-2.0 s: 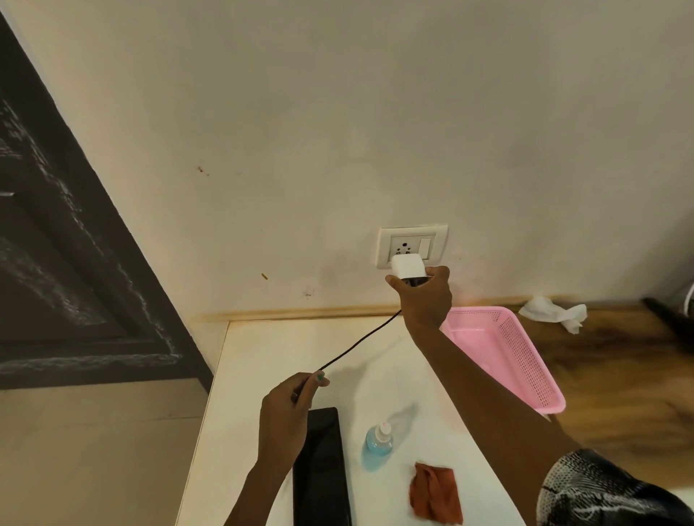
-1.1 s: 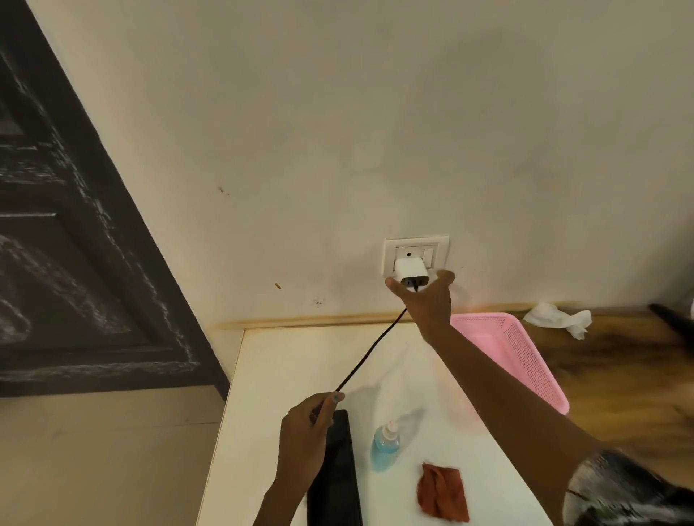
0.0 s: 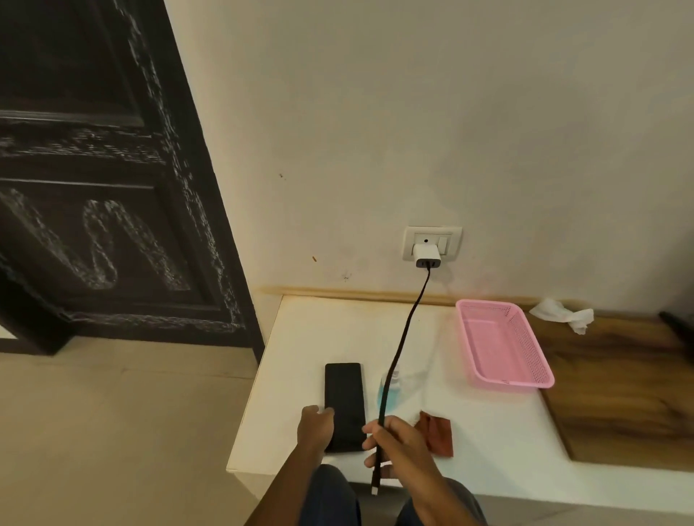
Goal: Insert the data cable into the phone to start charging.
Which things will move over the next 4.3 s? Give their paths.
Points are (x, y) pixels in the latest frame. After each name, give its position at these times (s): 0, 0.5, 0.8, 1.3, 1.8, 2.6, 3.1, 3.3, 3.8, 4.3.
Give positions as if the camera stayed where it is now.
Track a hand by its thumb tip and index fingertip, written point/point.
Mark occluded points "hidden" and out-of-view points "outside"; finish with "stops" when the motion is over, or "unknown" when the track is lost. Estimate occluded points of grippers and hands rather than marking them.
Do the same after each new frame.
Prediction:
black data cable: (393, 367) (387, 362) (385, 363) (379, 362) (416, 376) (453, 344) (459, 346) (456, 347) (438, 355) (433, 356)
black smartphone: (345, 406) (345, 406) (337, 410) (333, 407) (344, 385) (379, 382) (384, 383) (385, 383) (382, 388) (375, 358)
left hand: (331, 413)/(322, 413) (331, 412)/(333, 420) (313, 403)/(322, 423) (313, 392)/(345, 403) (318, 370)/(355, 376) (355, 353)/(397, 378) (362, 356)/(401, 382) (364, 357)/(402, 382) (367, 364)/(403, 388) (350, 336)/(391, 345)
right hand: (373, 425)/(364, 432) (360, 424)/(359, 431) (354, 419)/(351, 424) (350, 417)/(343, 423) (403, 432)/(393, 449) (423, 382)/(424, 373) (430, 384)/(433, 378) (429, 385)/(430, 380) (419, 388)/(422, 390) (423, 395)/(424, 407)

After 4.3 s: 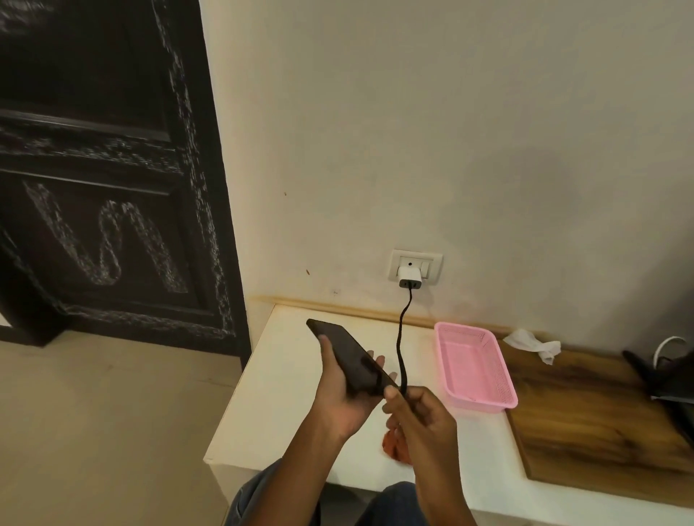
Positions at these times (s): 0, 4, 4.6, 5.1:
black data cable: (399, 354) (359, 345) (375, 348) (417, 362)
black smartphone: (351, 358) (311, 358) (311, 348) (318, 341)
left hand: (330, 334)/(366, 347) (281, 336)/(324, 339) (287, 328)/(329, 330) (287, 321)/(332, 321)
right hand: (388, 387)/(387, 397) (417, 315)/(423, 306) (369, 335)/(359, 347) (409, 342)/(406, 350)

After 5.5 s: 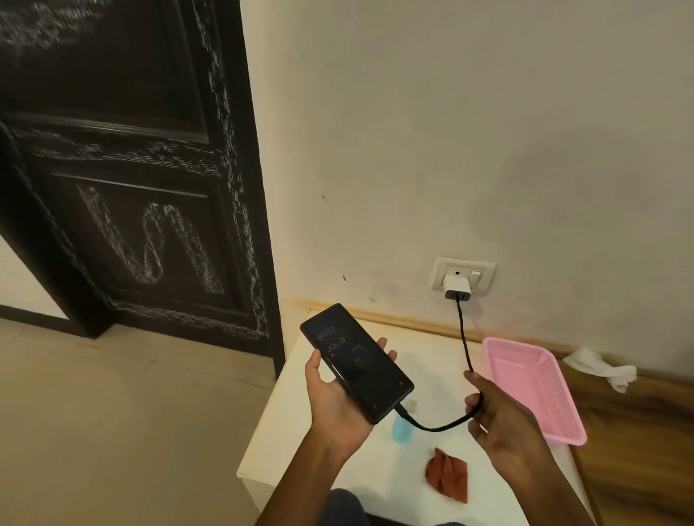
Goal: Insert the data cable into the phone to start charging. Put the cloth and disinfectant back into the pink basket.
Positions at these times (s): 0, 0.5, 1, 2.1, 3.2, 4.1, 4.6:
black data cable: (479, 398) (490, 373) (510, 331) (507, 359) (511, 341) stops
black smartphone: (357, 362) (337, 353) (364, 346) (396, 373) stops
rust-red cloth: (447, 475) (447, 475) (447, 475) (447, 475) (447, 477) (461, 456) (472, 441)
left hand: (328, 341)/(372, 337) (304, 337)/(353, 337) (339, 343)/(363, 336) (385, 383)/(390, 396) (364, 417)/(360, 395) (368, 413)/(358, 393) (368, 412)/(359, 392)
right hand: (464, 376)/(463, 382) (480, 358)/(477, 359) (510, 330)/(505, 328) (506, 371)/(510, 362) (462, 463)/(460, 453) (462, 444)/(465, 440) (462, 427)/(472, 436)

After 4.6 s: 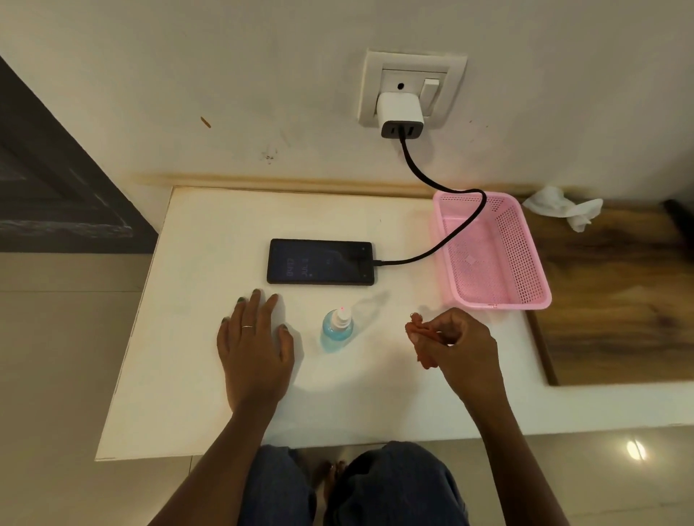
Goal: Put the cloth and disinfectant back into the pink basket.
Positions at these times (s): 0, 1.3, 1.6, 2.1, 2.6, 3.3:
rust-red cloth: (424, 341) (472, 285) stops
blue disinfectant spray bottle: (337, 326) (337, 326) (340, 326) (423, 285) (493, 219) (486, 221)
right hand: (412, 326)/(423, 333) (351, 342)/(359, 306) (321, 349)/(342, 310) (396, 301)/(423, 278) (467, 231)/(491, 220) (468, 235)/(503, 216)

